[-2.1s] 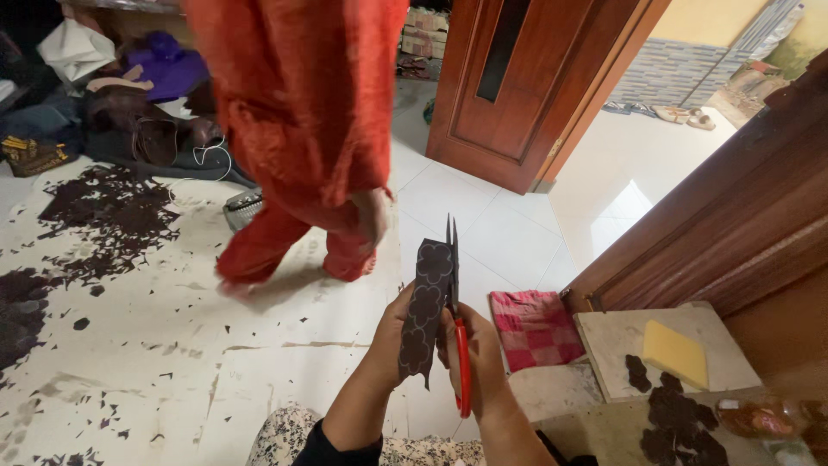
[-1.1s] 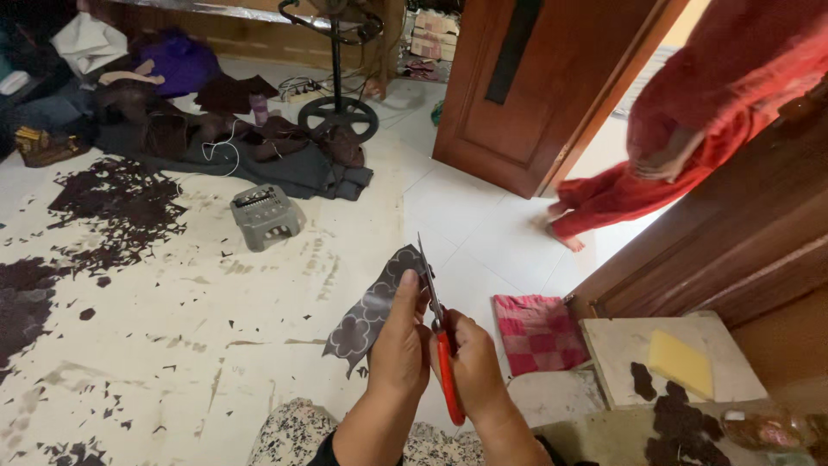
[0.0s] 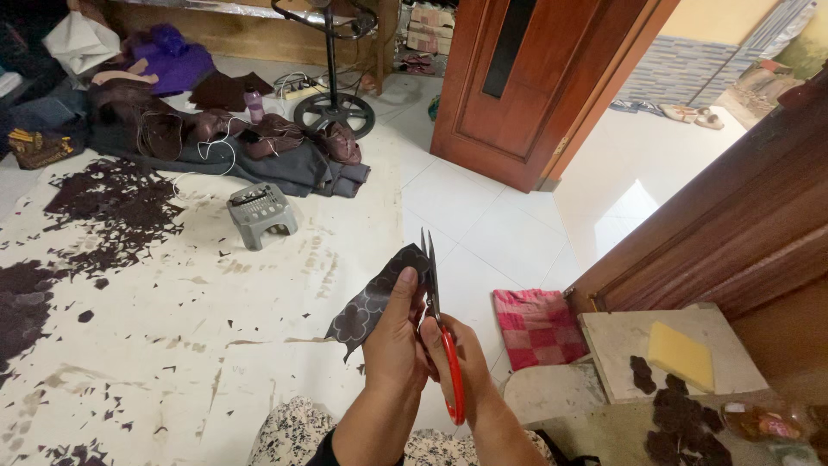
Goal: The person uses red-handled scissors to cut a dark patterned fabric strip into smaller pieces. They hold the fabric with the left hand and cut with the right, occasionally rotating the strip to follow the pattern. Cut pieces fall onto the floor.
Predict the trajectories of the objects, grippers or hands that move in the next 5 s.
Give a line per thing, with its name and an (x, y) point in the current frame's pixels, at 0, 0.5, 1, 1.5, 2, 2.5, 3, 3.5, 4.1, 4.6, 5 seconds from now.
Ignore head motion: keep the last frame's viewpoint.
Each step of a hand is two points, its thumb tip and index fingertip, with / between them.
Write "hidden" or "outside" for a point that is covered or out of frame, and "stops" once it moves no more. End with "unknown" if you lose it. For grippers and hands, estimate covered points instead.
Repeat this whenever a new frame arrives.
dark patterned fabric strip: (376, 298) (361, 297) (355, 293) (348, 287) (340, 263) (352, 267) (368, 277) (371, 285) (352, 266) (351, 261) (356, 257)
left hand: (404, 278)/(421, 279) (395, 274)/(396, 268) (397, 277)/(405, 276) (393, 278)/(399, 286) (384, 273)/(384, 266) (400, 278)/(403, 274) (408, 278)/(412, 277) (407, 280)/(411, 279) (397, 273)/(398, 273) (392, 272)/(391, 269) (400, 277)/(397, 272)
right hand: (428, 319)/(414, 342) (425, 324)/(421, 349) (426, 322)/(423, 353) (423, 324)/(429, 356) (417, 334)/(426, 362) (428, 330)/(427, 353) (437, 326)/(428, 346) (430, 326)/(428, 350) (425, 327)/(425, 351) (421, 326)/(425, 351) (430, 324)/(432, 353)

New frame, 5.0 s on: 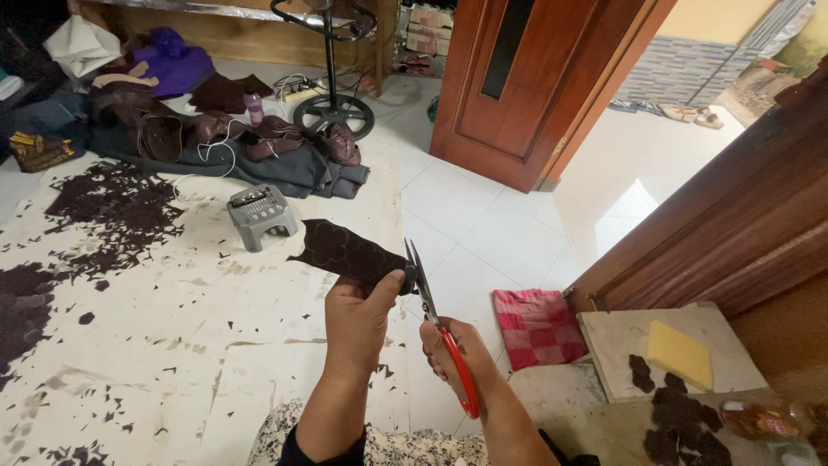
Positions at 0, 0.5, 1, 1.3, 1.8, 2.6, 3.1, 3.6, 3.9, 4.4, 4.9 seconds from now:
dark patterned fabric strip: (352, 255) (342, 250) (377, 232) (378, 234) (378, 233) (392, 240) (395, 243) (382, 256) (384, 254) (389, 249) (395, 248)
left hand: (395, 274)/(392, 270) (383, 268)/(383, 266) (399, 277)/(396, 270) (405, 276)/(402, 270) (403, 276)/(399, 271) (396, 283)/(398, 267) (392, 277)/(394, 275) (410, 286)/(411, 280) (417, 281)/(416, 275) (403, 273)/(412, 274) (411, 279)/(416, 287)
right hand: (425, 321)/(428, 350) (431, 315)/(430, 347) (416, 333)/(413, 352) (417, 333)/(416, 347) (420, 329)/(421, 358) (420, 337)/(434, 364) (418, 338)/(434, 362) (432, 332)/(438, 360) (433, 326)/(439, 354) (441, 326)/(439, 355) (438, 334)/(438, 361)

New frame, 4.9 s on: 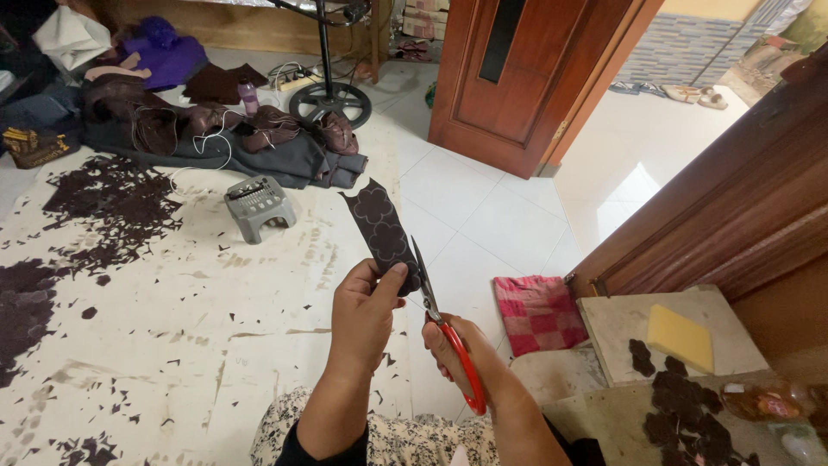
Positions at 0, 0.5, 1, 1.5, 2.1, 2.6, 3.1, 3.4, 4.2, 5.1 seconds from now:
dark patterned fabric strip: (383, 236) (384, 238) (380, 238) (381, 240) (383, 233) (391, 231) (390, 233) (390, 231) (401, 232) (421, 233)

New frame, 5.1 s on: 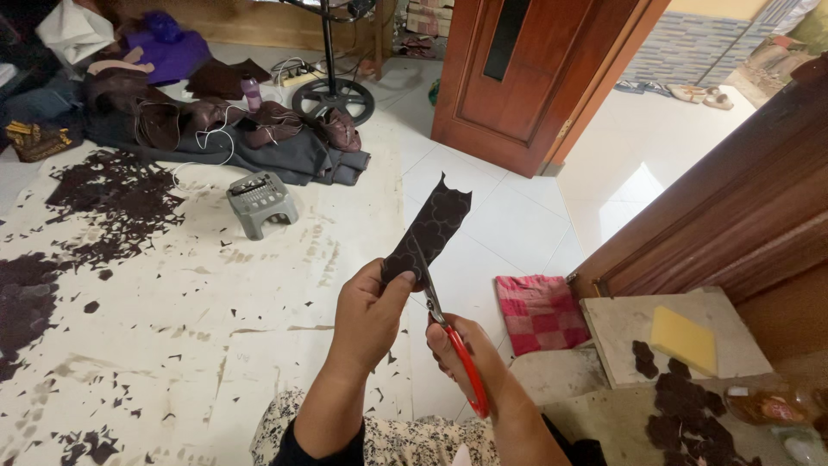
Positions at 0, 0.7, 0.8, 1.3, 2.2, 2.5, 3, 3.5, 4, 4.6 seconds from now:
dark patterned fabric strip: (428, 233) (444, 246) (448, 251) (443, 259) (438, 235) (438, 233) (444, 237) (448, 238) (460, 263) (467, 285)

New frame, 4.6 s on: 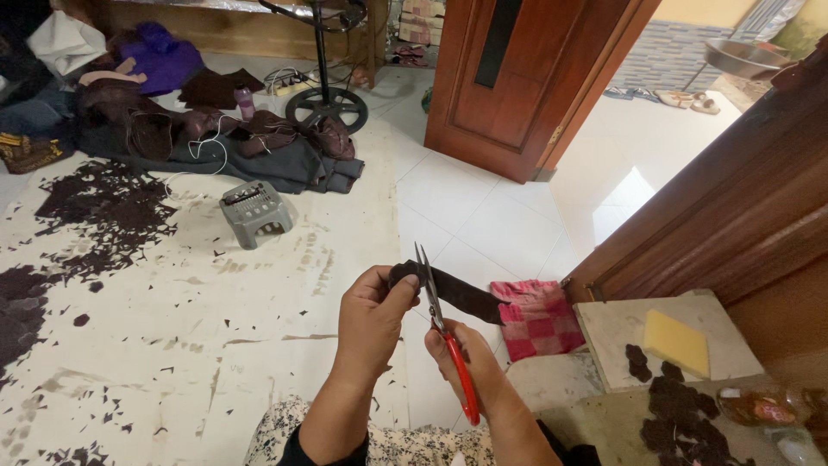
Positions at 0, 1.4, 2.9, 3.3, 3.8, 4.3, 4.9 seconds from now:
red-handled scissors: (442, 333) (455, 338) (459, 330) (458, 333) (459, 331) (440, 340) (447, 343)
dark patterned fabric strip: (455, 293) (469, 302) (471, 296) (473, 292) (471, 294) (451, 299) (454, 303)
left hand: (410, 278)/(413, 278) (432, 286)/(430, 288) (432, 279)/(434, 277) (429, 277)/(436, 283) (423, 279)/(430, 287) (412, 280)/(422, 284) (416, 284)/(424, 289)
right hand: (427, 332)/(429, 346) (450, 331)/(447, 363) (462, 322)/(448, 359) (456, 328)/(445, 363) (455, 327)/(450, 358) (432, 341)/(423, 358) (435, 341)/(429, 358)

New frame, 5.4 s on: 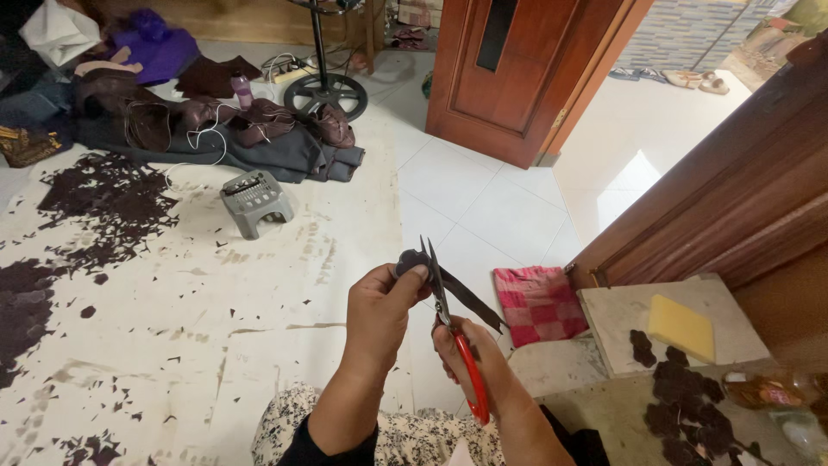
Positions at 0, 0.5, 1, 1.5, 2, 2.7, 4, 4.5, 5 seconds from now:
red-handled scissors: (449, 329) (450, 327) (450, 330) (450, 332) (449, 331) (454, 330) (418, 331) (465, 318) (501, 297)
dark patterned fabric strip: (455, 290) (458, 293) (458, 295) (448, 293) (453, 297) (459, 294) (426, 307) (428, 288) (459, 312)
small dark flower-shaped fabric cutout: hidden hidden hidden hidden hidden hidden hidden (380, 271) (421, 289)
left hand: (417, 270)/(424, 276) (418, 270)/(425, 279) (416, 272)/(425, 280) (412, 276)/(414, 285) (416, 278)/(422, 282) (423, 280)/(428, 284) (389, 293)/(394, 296) (386, 275)/(394, 278) (429, 293)/(432, 296)
right hand: (437, 327)/(435, 346) (439, 322)/(434, 346) (444, 325)/(442, 353) (438, 333)/(449, 356) (436, 330)/(437, 350) (441, 323)/(443, 353) (416, 322)/(416, 360) (437, 329)/(441, 340) (468, 306)/(483, 315)

